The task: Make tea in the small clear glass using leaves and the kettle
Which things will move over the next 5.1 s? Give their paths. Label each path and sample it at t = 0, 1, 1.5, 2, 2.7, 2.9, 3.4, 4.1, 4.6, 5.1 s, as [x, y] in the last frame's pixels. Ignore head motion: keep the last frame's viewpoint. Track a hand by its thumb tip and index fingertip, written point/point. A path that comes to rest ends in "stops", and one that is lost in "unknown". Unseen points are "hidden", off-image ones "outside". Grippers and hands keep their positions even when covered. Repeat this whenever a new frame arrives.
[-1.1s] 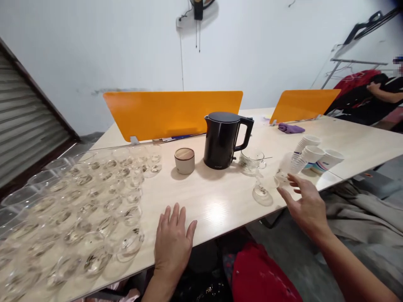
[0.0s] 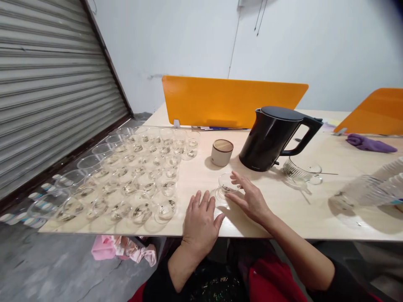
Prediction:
small clear cup: [226, 189] [227, 187] [227, 187] [227, 187] [227, 181] stops
beige ceramic tea jar: [221, 154] [221, 154] [221, 154] [221, 154] [221, 153] [228, 150] [257, 204] [230, 210] stops
round wooden lid: [222, 145] [222, 145] [222, 145] [222, 145] [223, 144] [231, 141] [266, 197] [236, 204] stops
left hand: [220, 213]/[214, 197] outside/[235, 289] unknown
right hand: [227, 193]/[230, 170] [272, 176]/[270, 171] [247, 158]/[246, 153] [220, 151]/[231, 133] [217, 151]/[225, 135] [224, 147]/[233, 129] [256, 210]/[264, 174] [227, 217]/[236, 181] [231, 211]/[234, 183] [225, 215]/[230, 185]

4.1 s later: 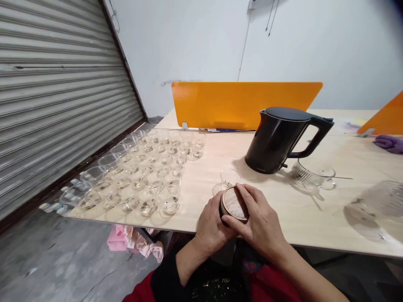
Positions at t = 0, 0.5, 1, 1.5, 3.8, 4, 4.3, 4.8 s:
round wooden lid: [235, 203] [235, 203] [234, 204] [246, 198] [272, 203] stops
thin metal teaspoon: [329, 177] [329, 177] [329, 177] [329, 177] [263, 195] [257, 184] [250, 171] [332, 172]
left hand: [244, 223]/[227, 190] [244, 224]/[227, 190] [242, 224]/[227, 189] [246, 230]/[228, 193] [245, 231]/[227, 193] [247, 230]/[226, 193] [246, 231]/[226, 192] [244, 229]/[226, 194]
right hand: [226, 215]/[236, 181] [230, 210]/[234, 182] [224, 213]/[230, 185] [240, 202]/[241, 180] [289, 196]/[280, 195] unknown

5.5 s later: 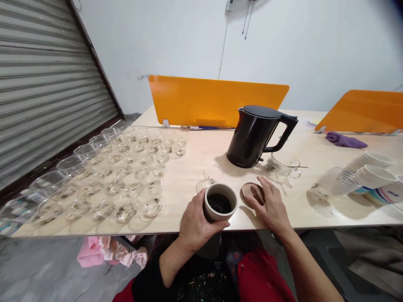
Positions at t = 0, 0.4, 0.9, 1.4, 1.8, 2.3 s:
beige ceramic tea jar: [220, 204] [218, 204] [217, 200] [217, 200] [206, 205] [205, 207]
round wooden lid: [253, 194] [247, 219] [244, 217] [248, 199] [215, 200] [209, 202]
left hand: [226, 221]/[208, 189] [227, 223]/[209, 189] [226, 221]/[207, 189] [227, 221]/[207, 189] [227, 220]/[208, 189] [222, 214]/[209, 190]
right hand: [250, 195]/[258, 179] [253, 185]/[253, 171] [247, 205]/[248, 185] [238, 217]/[240, 182] [203, 220]/[205, 183] [199, 217]/[199, 182]

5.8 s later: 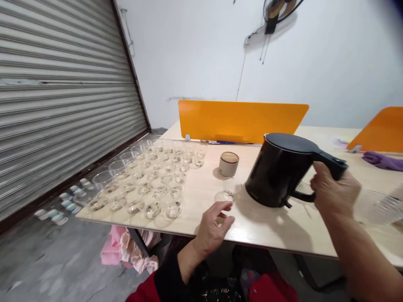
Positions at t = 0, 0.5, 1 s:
black electric kettle: [281, 170] [298, 204] [303, 221]
left hand: [233, 216]/[233, 203] [283, 233]/[262, 192] [301, 246]/[279, 207]
right hand: [312, 162]/[319, 172] [352, 192]/[364, 208] [332, 173]/[342, 179]

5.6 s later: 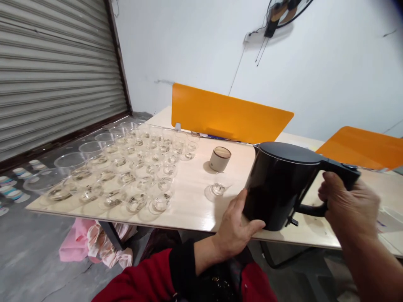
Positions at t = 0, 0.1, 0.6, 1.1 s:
black electric kettle: [281, 185] [274, 178] [259, 153] [259, 152]
left hand: [266, 222]/[247, 188] [256, 225]/[244, 193] [228, 217]/[226, 199] [216, 201]/[215, 190]
right hand: [321, 171]/[329, 181] [312, 167]/[319, 175] [286, 143]/[289, 147] [286, 149]/[300, 146]

